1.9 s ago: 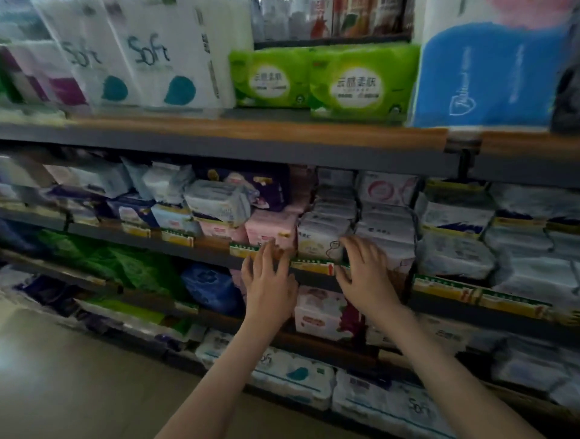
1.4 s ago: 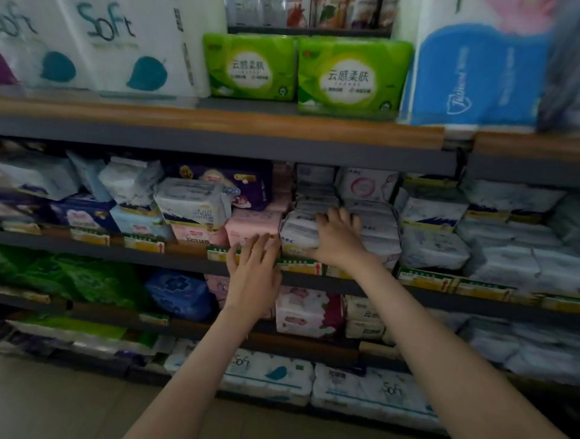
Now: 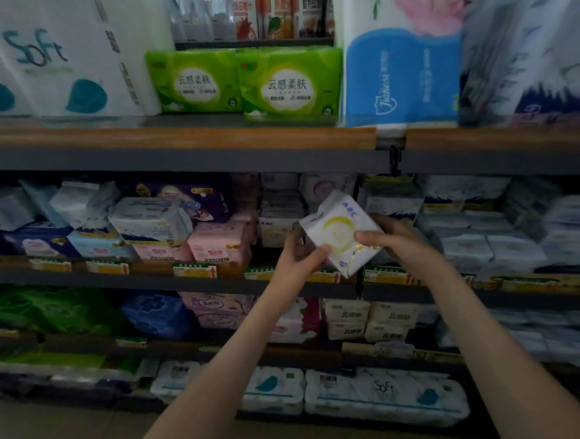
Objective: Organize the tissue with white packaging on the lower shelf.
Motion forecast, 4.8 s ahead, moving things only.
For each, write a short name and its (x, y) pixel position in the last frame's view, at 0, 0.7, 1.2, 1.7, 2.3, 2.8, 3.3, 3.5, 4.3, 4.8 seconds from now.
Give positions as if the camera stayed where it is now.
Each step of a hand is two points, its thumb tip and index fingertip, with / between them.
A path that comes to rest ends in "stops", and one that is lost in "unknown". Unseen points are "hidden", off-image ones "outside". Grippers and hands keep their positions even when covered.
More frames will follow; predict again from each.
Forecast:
white ABC pack with yellow circle: (342, 234) (294, 256) (279, 236) (280, 244) (275, 247) stops
white pack with blue mountains and yellow stripe: (150, 221) (150, 221) (150, 221) (150, 221) (150, 221) (167, 240) (277, 218) (279, 215) (275, 203) (275, 203)
white Pure Cotton pack: (85, 207) (85, 207) (85, 207) (85, 207) (85, 207) (85, 207) (85, 207) (85, 207) (85, 207) (71, 208)
left hand: (327, 247)/(310, 229) (291, 262)/(280, 220) (278, 240)/(260, 207) (265, 237)/(271, 215) (135, 249)/(129, 229) (140, 259)/(130, 232) (249, 239)/(255, 210) (253, 236)/(257, 205) (211, 245)/(212, 215) (39, 286)/(8, 254)
right hand: (354, 236)/(347, 220) (303, 258)/(306, 209) (315, 256)/(314, 223) (317, 256)/(313, 219) (155, 244)/(148, 198) (163, 265)/(170, 218) (274, 230)/(283, 198) (280, 228)/(278, 194) (223, 233)/(226, 199) (75, 227)/(80, 177)

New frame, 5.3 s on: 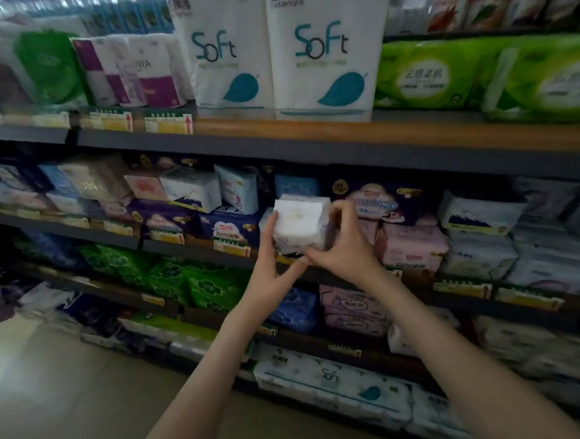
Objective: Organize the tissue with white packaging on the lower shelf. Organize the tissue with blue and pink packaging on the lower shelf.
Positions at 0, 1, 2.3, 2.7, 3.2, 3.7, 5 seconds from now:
white Pure Cotton pack: (301, 224) outside outside outside hidden hidden hidden
blue pack with cross pattern: (297, 186) (297, 186) (297, 186) (297, 186) (297, 186) (297, 186) (98, 248)
left hand: (307, 253)/(280, 212) outside outside outside/(572, 301) (348, 327)/(331, 293) (263, 251)/(255, 225) (94, 252)/(107, 238)
right hand: (303, 247)/(328, 214) outside outside outside (385, 314)/(373, 291) (294, 229)/(298, 194) (80, 246)/(97, 214)

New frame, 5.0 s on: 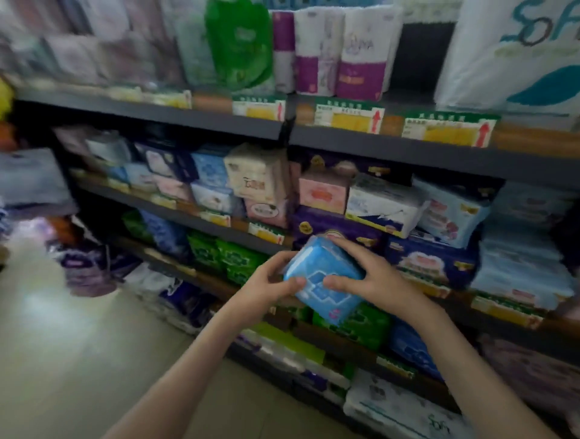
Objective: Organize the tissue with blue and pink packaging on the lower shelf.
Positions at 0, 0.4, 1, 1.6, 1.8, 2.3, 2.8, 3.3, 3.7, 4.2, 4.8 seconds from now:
blue pack with cross pattern: (324, 280) (150, 231) (99, 167) (113, 152) (111, 157) (104, 148) (114, 142) (79, 134) hidden hidden hidden
white pack with blue mountains and yellow 155 stripe: (109, 147) (109, 147) (109, 147) (111, 147) (108, 159) (78, 151) (59, 147) (95, 187) (164, 267) (400, 403) outside
left hand: (309, 280)/(309, 260) (132, 238)/(143, 229) (79, 178)/(78, 161) (112, 178)/(107, 143) (109, 179)/(102, 156) (81, 163)/(74, 148) (63, 153)/(58, 141) (81, 181)/(113, 172) (155, 256)/(188, 252) (419, 396)/(426, 362) outside
right hand: (322, 280)/(322, 236) (152, 230)/(173, 207) (98, 176)/(108, 148) (111, 162)/(127, 142) (109, 165)/(125, 147) (105, 156)/(119, 136) (118, 150)/(124, 128) (96, 184)/(126, 166) (149, 257)/(217, 250) (378, 416)/(455, 401) outside

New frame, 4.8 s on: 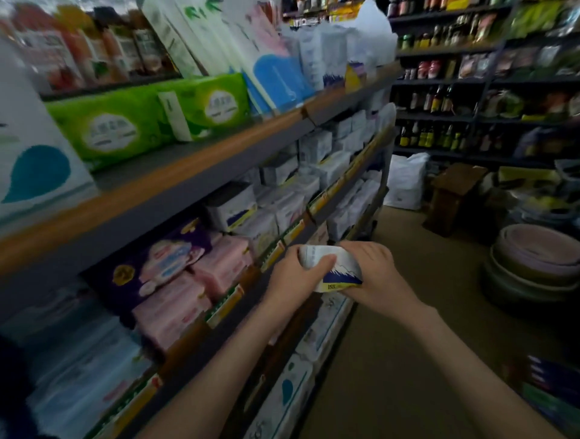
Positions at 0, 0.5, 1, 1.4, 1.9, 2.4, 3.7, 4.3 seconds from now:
white pack with blue mountains and yellow stripe: (232, 207) (232, 207) (232, 207) (232, 207) (232, 207) (233, 204) (318, 165) (297, 152)
white pack with blue mountains and yellow 155 stripe: (330, 268) (320, 182) (297, 173) (305, 170) stops
left hand: (336, 254)/(315, 252) (324, 181)/(299, 173) (298, 177)/(278, 163) (306, 179)/(282, 167) (299, 233)/(278, 220) (261, 237)/(237, 212) (332, 171)/(316, 160) (299, 164)/(276, 150)
right hand: (333, 285)/(338, 246) (330, 200)/(317, 171) (306, 190)/(296, 163) (323, 180)/(304, 163) (296, 213)/(280, 187) (258, 213)/(242, 185) (323, 177)/(317, 166) (312, 173)/(303, 149)

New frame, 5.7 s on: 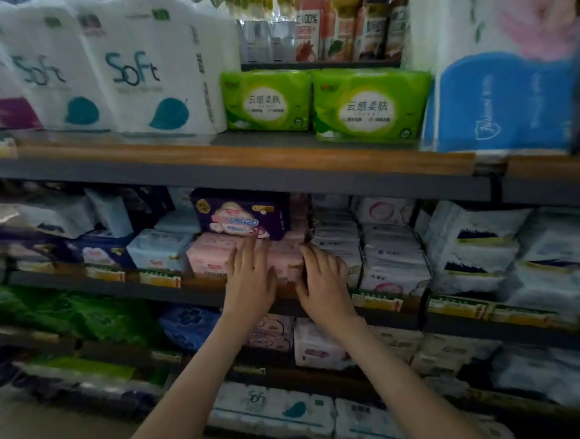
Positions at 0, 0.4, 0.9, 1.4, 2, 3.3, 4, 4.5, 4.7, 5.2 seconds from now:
purple 420 pack: (239, 215) (239, 215) (239, 215) (239, 215) (236, 218) outside outside outside outside outside
left hand: (269, 271)/(264, 241) (351, 276)/(353, 250) (449, 279)/(453, 235) (347, 272)/(342, 240) (193, 258)/(188, 229) outside outside outside outside outside
right hand: (297, 275)/(302, 246) (375, 280)/(374, 255) (489, 274)/(521, 248) (356, 266)/(362, 237) (247, 240)/(280, 205) outside outside outside outside outside

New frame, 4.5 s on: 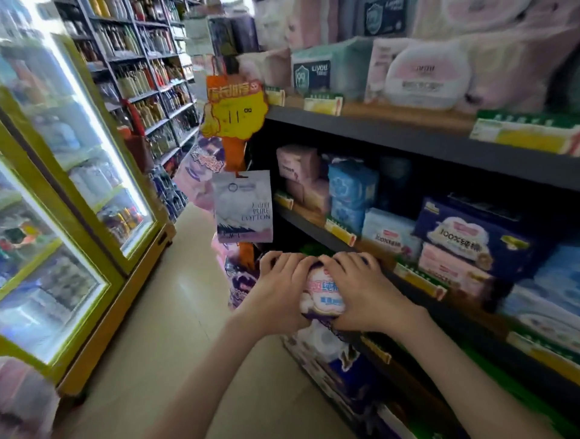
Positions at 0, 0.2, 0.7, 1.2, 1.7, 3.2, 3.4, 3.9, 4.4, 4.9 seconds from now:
purple 420 pack: (321, 290) (337, 263) (464, 337) hidden hidden hidden hidden hidden outside hidden
left hand: (318, 321)/(313, 261) (322, 290)/(338, 238) (423, 300)/(449, 272) outside outside outside outside outside outside outside
right hand: (323, 317)/(318, 251) (328, 287)/(347, 228) (446, 379)/(514, 322) unknown

